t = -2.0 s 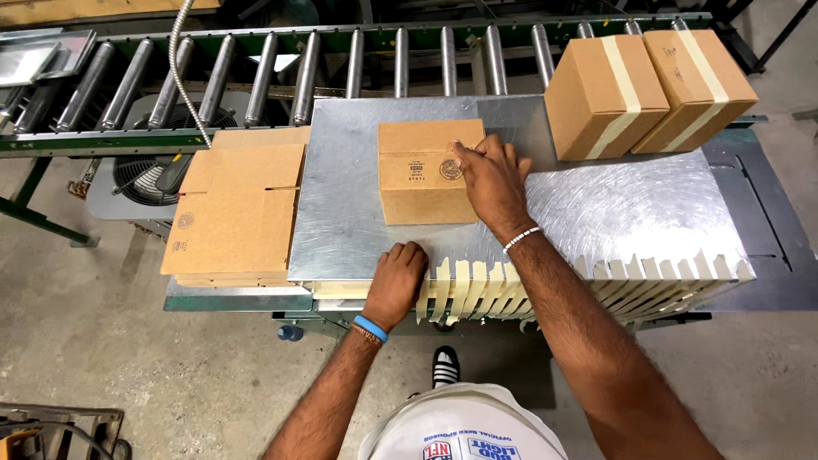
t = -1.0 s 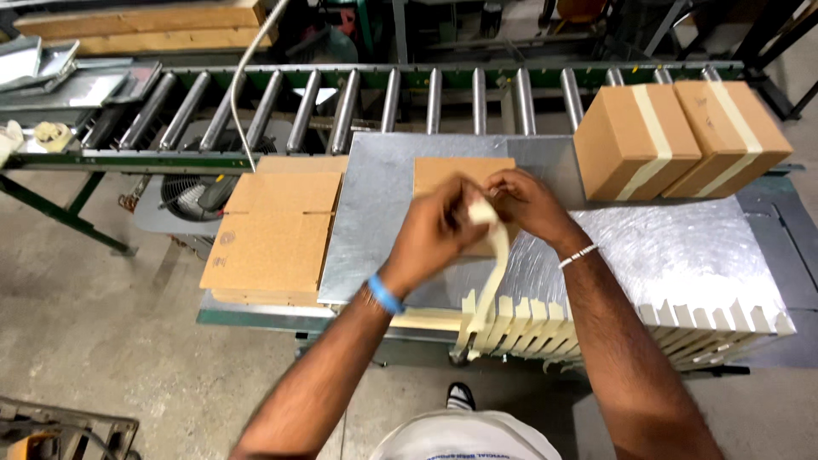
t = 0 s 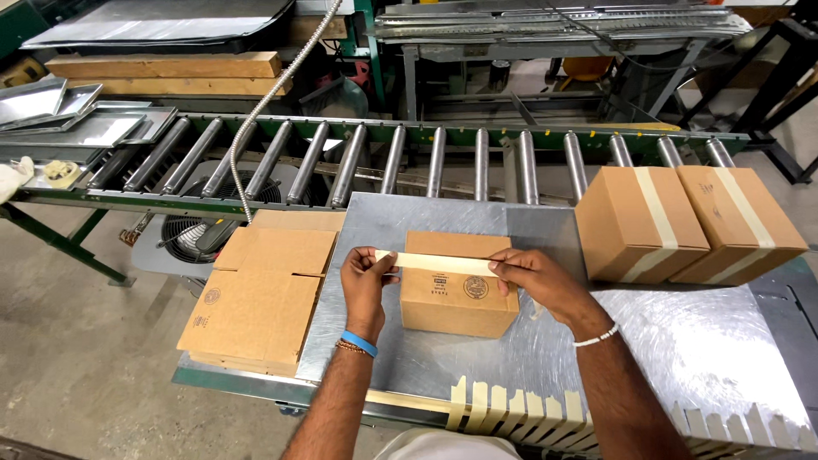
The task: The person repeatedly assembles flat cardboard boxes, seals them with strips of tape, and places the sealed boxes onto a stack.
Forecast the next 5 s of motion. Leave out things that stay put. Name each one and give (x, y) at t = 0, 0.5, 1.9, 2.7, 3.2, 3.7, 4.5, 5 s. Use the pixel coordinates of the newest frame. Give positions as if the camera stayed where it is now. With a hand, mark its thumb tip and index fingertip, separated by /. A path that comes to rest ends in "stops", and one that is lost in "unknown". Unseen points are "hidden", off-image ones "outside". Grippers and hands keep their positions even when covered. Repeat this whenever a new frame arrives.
strip of masking tape: (444, 263) (451, 261) (461, 254) (469, 266) (472, 268) (464, 265) (462, 263) (464, 271)
left hand: (394, 254)/(381, 255) (401, 257)/(392, 262) (439, 284)/(433, 254) (438, 285)/(433, 252) (455, 299)/(468, 252) (497, 301)/(470, 257) (436, 286)/(416, 250) (421, 278)/(421, 240)
right hand: (495, 268)/(503, 294) (494, 262)/(503, 290) (508, 239)/(515, 236) (532, 271)/(534, 265) (515, 275)/(516, 277) (512, 273)/(514, 275) (516, 281)/(512, 290) (508, 319)/(523, 245)

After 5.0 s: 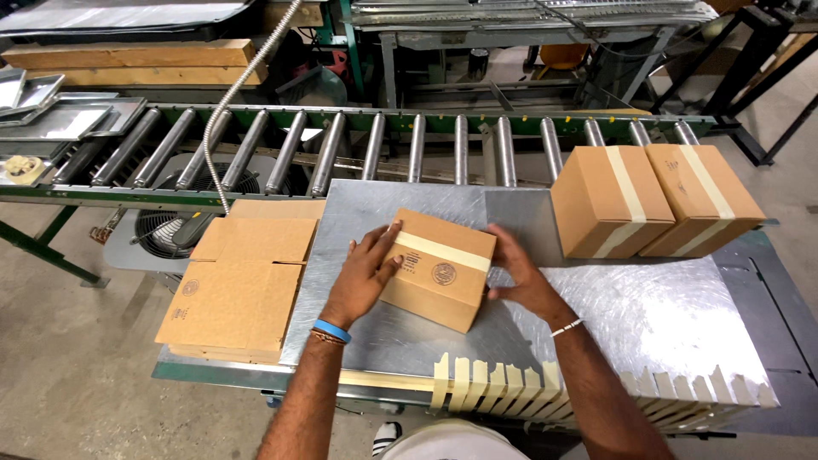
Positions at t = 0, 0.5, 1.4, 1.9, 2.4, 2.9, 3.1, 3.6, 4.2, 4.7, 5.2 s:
small cardboard box: (437, 268) (434, 273) (430, 272) (430, 273) (432, 273) (433, 273) (434, 274) (705, 171) (750, 147) (722, 142) (722, 142)
strip of masking tape: (442, 250) (439, 257) (436, 257) (435, 258) (439, 258) (440, 259) (443, 261) (746, 135) (783, 112) (752, 111) (752, 111)
left hand: (400, 258)/(399, 221) (395, 260)/(401, 224) (393, 258)/(398, 224) (392, 259)/(397, 224) (394, 259)/(400, 224) (395, 260)/(403, 225) (401, 258)/(408, 224) (428, 244)/(408, 196) (393, 259)/(383, 235) (284, 273)/(262, 263) (203, 308)/(170, 316)
right hand: (486, 295)/(499, 224) (477, 312)/(480, 247) (472, 303)/(476, 248) (472, 312)/(477, 249) (472, 307)/(477, 249) (445, 351)/(474, 254) (441, 344)/(472, 271) (650, 260)/(788, 209) (710, 185)/outside (560, 257)/(650, 210) (429, 302)/(467, 254)

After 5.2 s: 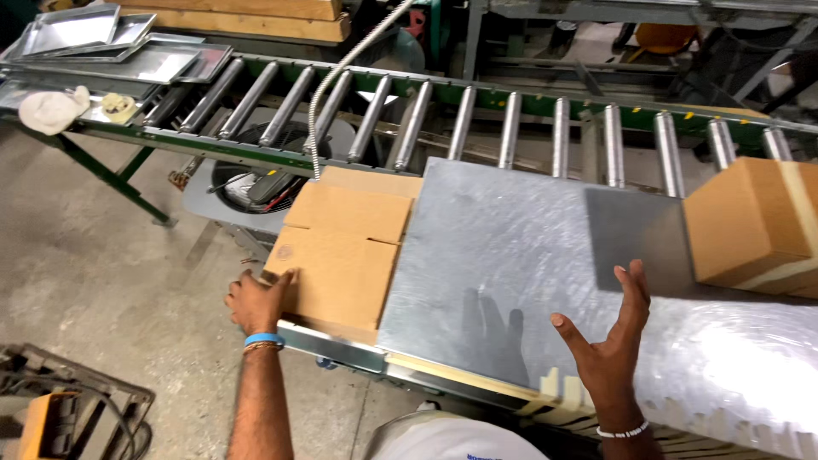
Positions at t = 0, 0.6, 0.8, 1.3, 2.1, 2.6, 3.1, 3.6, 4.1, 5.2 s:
small cardboard box: (340, 253) (325, 236) (335, 207) (580, 308) (610, 282) (644, 263) (620, 261) (617, 269) (612, 261) (620, 257)
left hand: (292, 272)/(259, 275) (243, 250)/(245, 251) (235, 240)/(235, 239) (448, 249)/(452, 249) (443, 262)/(449, 253) (566, 267)/(526, 198) (586, 233)/(552, 169) (592, 267)/(587, 228) (590, 301)/(582, 227) (597, 305)/(595, 228)
right hand: (558, 316)/(618, 271) (525, 307)/(568, 272) (558, 302)/(594, 274) (787, 316)/(745, 270) (710, 310)/(746, 294) (661, 303)/(720, 250) (663, 295)/(716, 236) (639, 266)/(687, 221) (673, 292)/(681, 268) (553, 369)/(554, 372)

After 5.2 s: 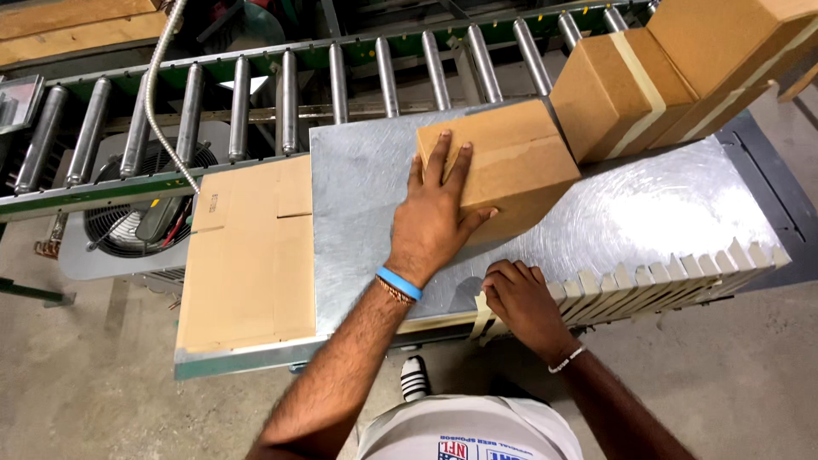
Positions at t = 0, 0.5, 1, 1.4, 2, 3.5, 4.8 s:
small cardboard box: (496, 169) (492, 170) (484, 172) (482, 173) (484, 180) stops
strip of masking tape: (482, 316) (482, 328) (532, 402) (609, 390) (507, 163) (457, 140) (474, 141)
left hand: (492, 219)/(468, 150) (491, 207)/(463, 141) (482, 203)/(457, 140) (480, 204)/(460, 140) (490, 214)/(466, 147) (398, 176)/(399, 170) (412, 168)/(405, 172)
right hand: (485, 289)/(487, 291) (486, 304)/(490, 303) (545, 384)/(546, 383) (592, 339)/(603, 323) (505, 113)/(523, 62) (505, 108)/(538, 60) (537, 110)/(553, 66)

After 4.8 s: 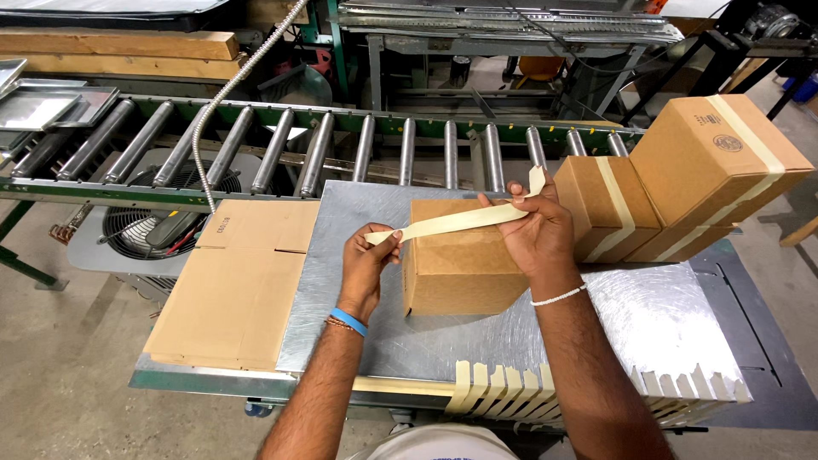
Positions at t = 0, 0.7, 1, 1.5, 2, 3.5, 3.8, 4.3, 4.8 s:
strip of masking tape: (458, 221) (467, 219) (469, 220) (485, 215) (502, 221) (464, 238) (468, 242) (468, 241) (461, 239)
left hand: (402, 232)/(397, 234) (401, 227)/(394, 239) (404, 244)/(392, 254) (437, 251)/(432, 218) (438, 257)/(432, 223) (529, 279)/(497, 229) (450, 268)/(423, 220) (454, 271)/(423, 219) (412, 245)/(387, 213)
right hand: (517, 206)/(535, 174) (519, 205)/(537, 171) (519, 207)/(538, 172) (550, 192)/(583, 170) (600, 203)/(615, 208) (520, 253)/(518, 257) (515, 263)/(512, 262) (511, 274)/(508, 274) (527, 250)/(517, 249)

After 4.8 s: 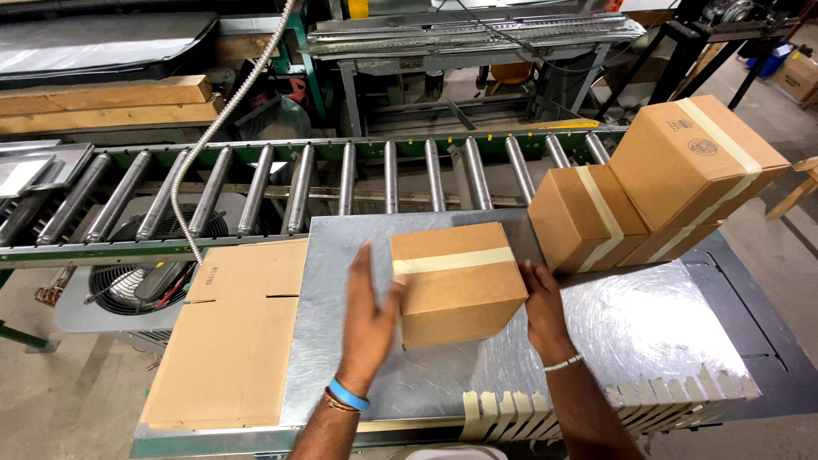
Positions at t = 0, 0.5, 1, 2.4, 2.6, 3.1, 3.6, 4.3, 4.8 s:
small cardboard box: (456, 282) (466, 252) (461, 285) (480, 309) stops
strip of masking tape: (470, 415) (470, 415) (470, 415) (470, 415) (470, 415) (470, 415) (470, 420) (468, 417) outside
left hand: (405, 277)/(376, 245) (363, 295)/(402, 290) (399, 315)/(401, 300) (453, 316)/(443, 298) (450, 311)/(410, 264) (475, 346)/(453, 294) (471, 343)/(456, 297) (470, 335)/(457, 292) (471, 333)/(458, 289)
right hand: (521, 263)/(510, 261) (583, 285)/(544, 276) (500, 322)/(521, 299) (500, 294)/(531, 232) (497, 298)/(518, 259) (503, 308)/(507, 284) (469, 395)/(464, 384) (475, 392)/(482, 390) outside/(500, 459)

